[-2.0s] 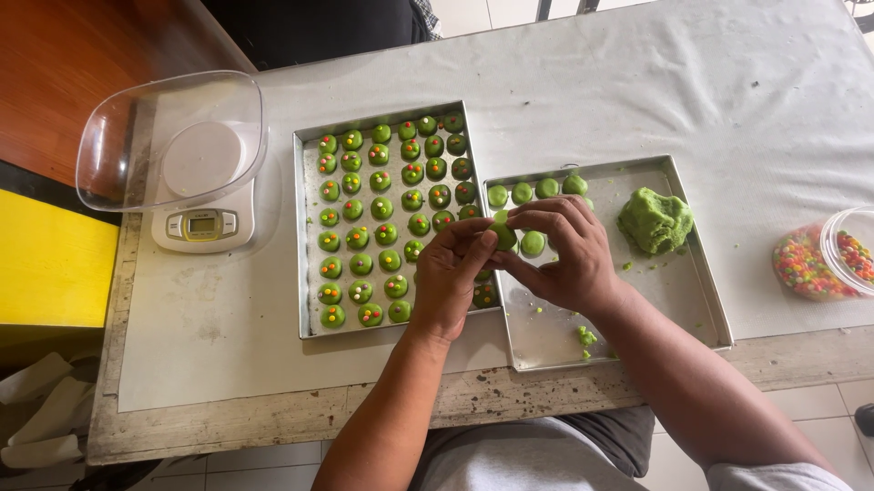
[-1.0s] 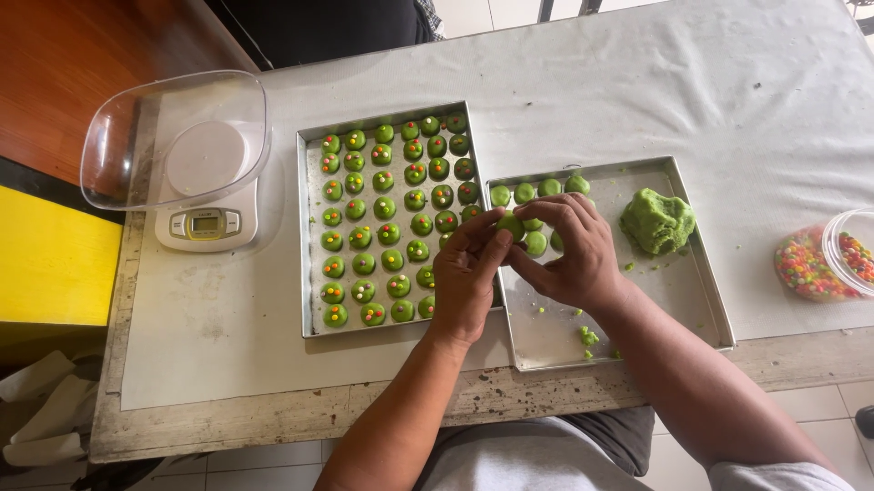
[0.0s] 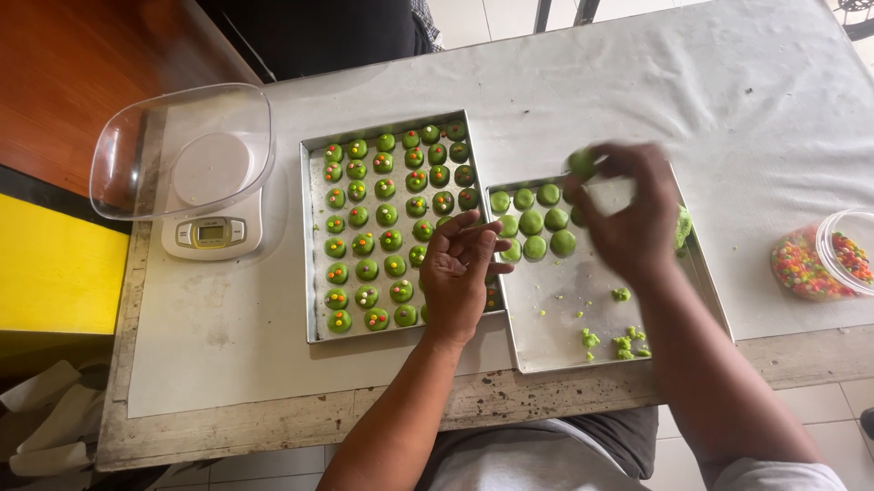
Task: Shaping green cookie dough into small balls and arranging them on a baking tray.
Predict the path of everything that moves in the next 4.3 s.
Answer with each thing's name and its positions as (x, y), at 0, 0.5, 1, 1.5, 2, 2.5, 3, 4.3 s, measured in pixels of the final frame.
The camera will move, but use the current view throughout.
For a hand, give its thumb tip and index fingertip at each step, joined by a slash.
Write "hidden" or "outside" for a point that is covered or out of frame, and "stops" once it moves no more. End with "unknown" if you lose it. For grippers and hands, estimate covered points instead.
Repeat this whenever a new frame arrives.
green dough ball: (582, 164) (610, 164) (595, 180) (598, 181) (598, 184) (602, 187) stops
left hand: (490, 237)/(475, 215) (463, 236)/(462, 229) (464, 238)/(460, 224) (468, 238)/(460, 224) (473, 241)/(471, 234) (472, 241)/(472, 234) (472, 240)/(472, 234) (570, 330)/(581, 327)
right hand: (566, 179)/(596, 157) (609, 177)/(621, 156) (596, 193)/(600, 171) (598, 190)/(604, 174) (600, 190)/(607, 181) (609, 188)/(608, 177) (605, 191)/(606, 175) (670, 262)/(662, 251)

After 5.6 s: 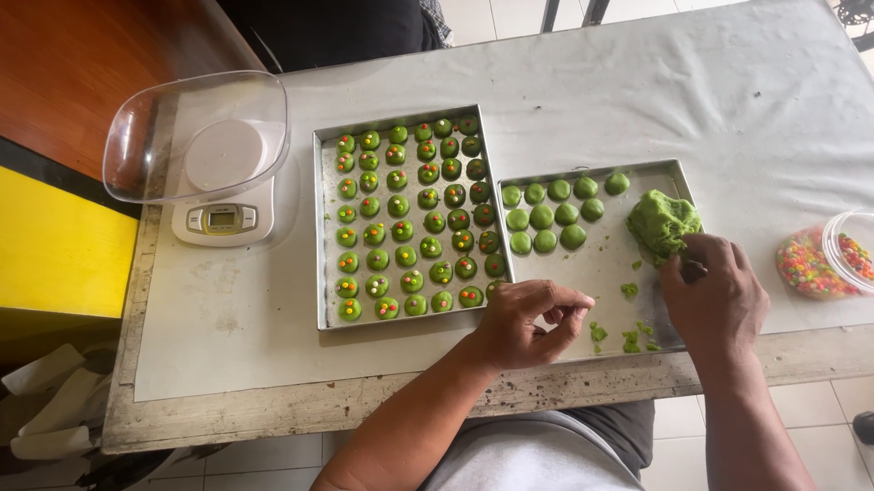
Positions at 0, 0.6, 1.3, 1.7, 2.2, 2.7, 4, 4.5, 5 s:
small piece of green dough: hidden (671, 259) (648, 286) (645, 298) (660, 313) (668, 285) (580, 244) (610, 238) (604, 229)
left hand: (580, 313)/(588, 305) (579, 312)/(588, 307) (578, 307)/(581, 301) (574, 304)/(580, 297) (574, 302)/(580, 295) (562, 286)/(567, 281) (576, 242)/(575, 235) (590, 267)/(579, 253) (562, 247)/(550, 216)
right hand: (679, 259)/(687, 241) (656, 267)/(677, 240) (644, 286)/(634, 275) (632, 307)/(629, 289) (649, 328)/(648, 297) (657, 296)/(648, 279) (574, 246)/(575, 231) (591, 245)/(591, 230) (587, 236)/(595, 214)

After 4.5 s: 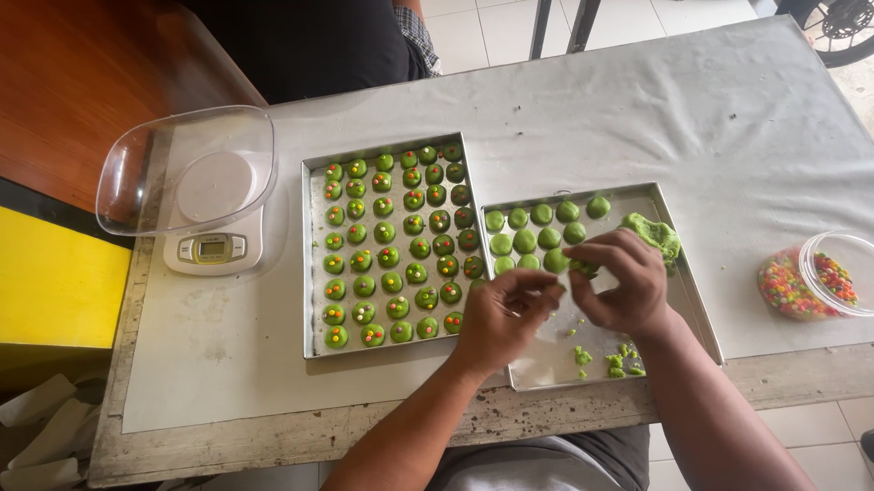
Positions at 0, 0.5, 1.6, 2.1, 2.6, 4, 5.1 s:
left hand: (562, 296)/(553, 282) (534, 277)/(523, 246) (413, 244)/(480, 203) (389, 247)/(461, 199) (394, 247)/(465, 203) (427, 245)/(479, 221) (407, 244)/(465, 217)
right hand: (565, 273)/(564, 258) (561, 265)/(568, 243) (504, 329)/(474, 284) (486, 312)/(459, 260) (492, 335)/(460, 301) (481, 307)/(459, 292) (488, 327)/(447, 308)

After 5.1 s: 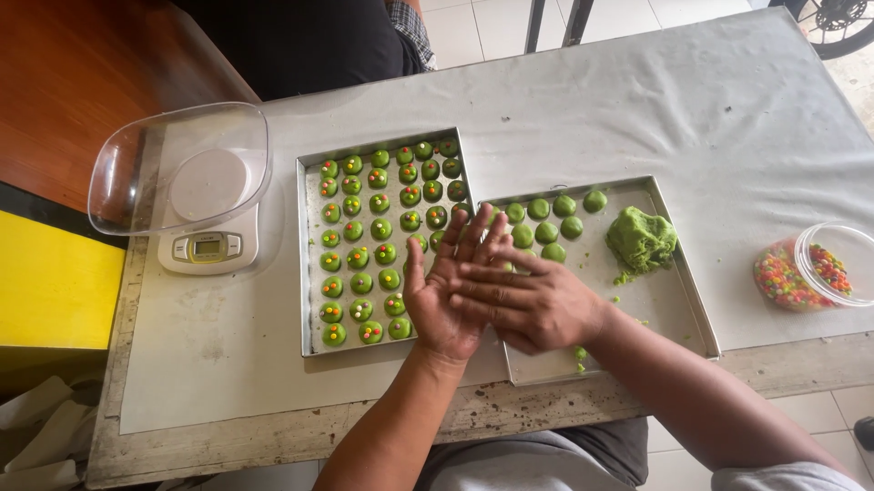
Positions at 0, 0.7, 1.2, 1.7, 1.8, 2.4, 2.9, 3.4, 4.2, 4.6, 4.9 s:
small piece of green dough: hidden (485, 274) (482, 275) (484, 275) (480, 287) (486, 235) (477, 246) (468, 257) (458, 262) stops
left hand: (405, 240)/(463, 212) (464, 242)/(494, 234) (462, 247)/(494, 278) (463, 245)/(495, 292) (464, 265)/(492, 284) (474, 222)/(489, 204) (465, 224)/(496, 201) (441, 225)/(468, 231) (451, 229)/(466, 234) (452, 232)/(466, 236) (457, 234)/(472, 238)
right hand: (488, 323)/(447, 304) (492, 286)/(480, 282) (533, 229)/(524, 226) outside/(808, 35) (638, 189)/(634, 125) (502, 236)/(472, 210) (496, 280)/(466, 251) (555, 306)/(549, 295) (610, 336)/(593, 322) (627, 349)/(616, 331) (582, 329)/(562, 315)

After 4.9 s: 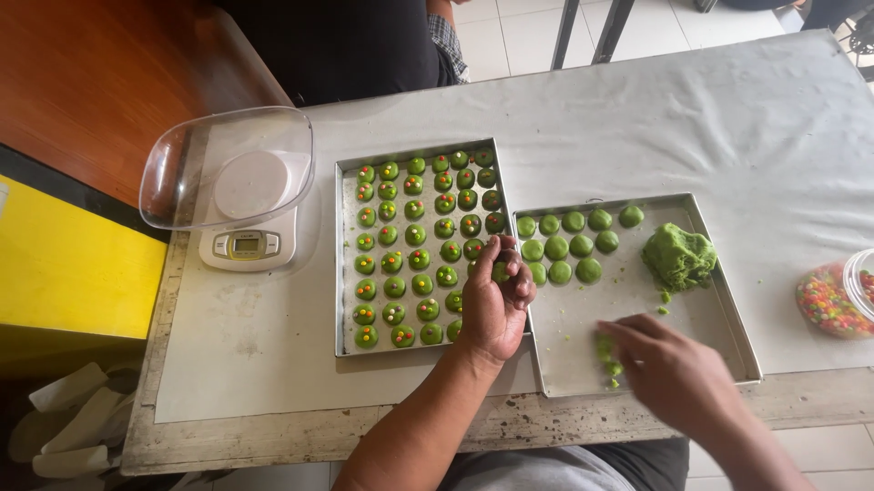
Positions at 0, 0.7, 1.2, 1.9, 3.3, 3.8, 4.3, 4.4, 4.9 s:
small piece of green dough: (500, 271) (503, 273) (505, 271) (568, 272) hidden hidden hidden hidden hidden
left hand: (495, 240)/(510, 245) (493, 243)/(511, 243) (482, 240)/(522, 232) (555, 260)/(568, 242) (497, 247)/(557, 223) (447, 249)/(516, 213) (422, 251)/(484, 204) (427, 250)/(488, 205) (454, 250)/(517, 208)
right hand: (616, 341)/(595, 326) (588, 350)/(570, 329) (508, 284)/(505, 263) (555, 289)/(565, 266) (538, 295)/(518, 271) (526, 291)/(513, 279) (524, 313)/(498, 298) (518, 330)/(488, 306) (527, 330)/(488, 286)

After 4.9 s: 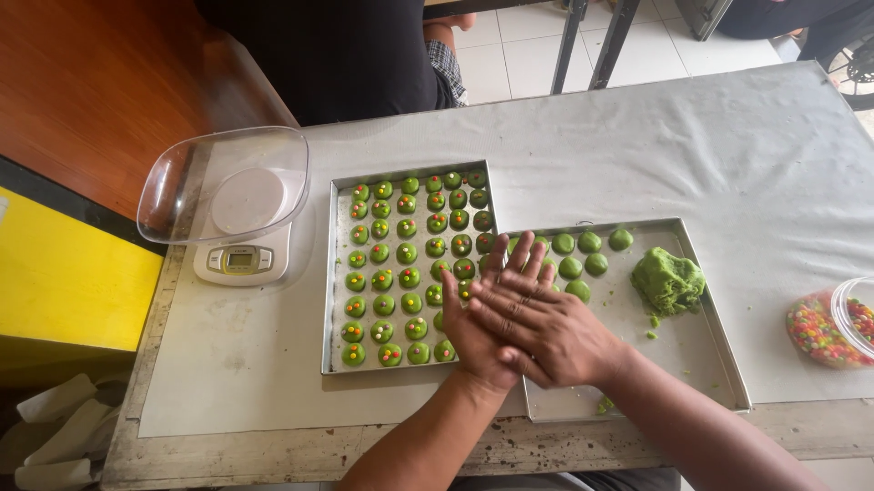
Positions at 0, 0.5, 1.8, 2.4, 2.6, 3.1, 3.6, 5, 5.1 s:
left hand: (438, 270)/(501, 230) (435, 268)/(502, 230) (459, 275)/(521, 237) (396, 266)/(460, 215) (430, 272)/(498, 233) (436, 262)/(502, 224) (431, 252)/(496, 221) (397, 264)/(457, 214) (403, 265)/(462, 216)
right hand: (503, 353)/(467, 307) (511, 336)/(475, 287) (502, 357)/(467, 309) (516, 353)/(480, 320) (498, 354)/(466, 322) (501, 350)/(466, 304) (517, 334)/(480, 286) (497, 351)/(474, 299) (497, 343)/(468, 301)

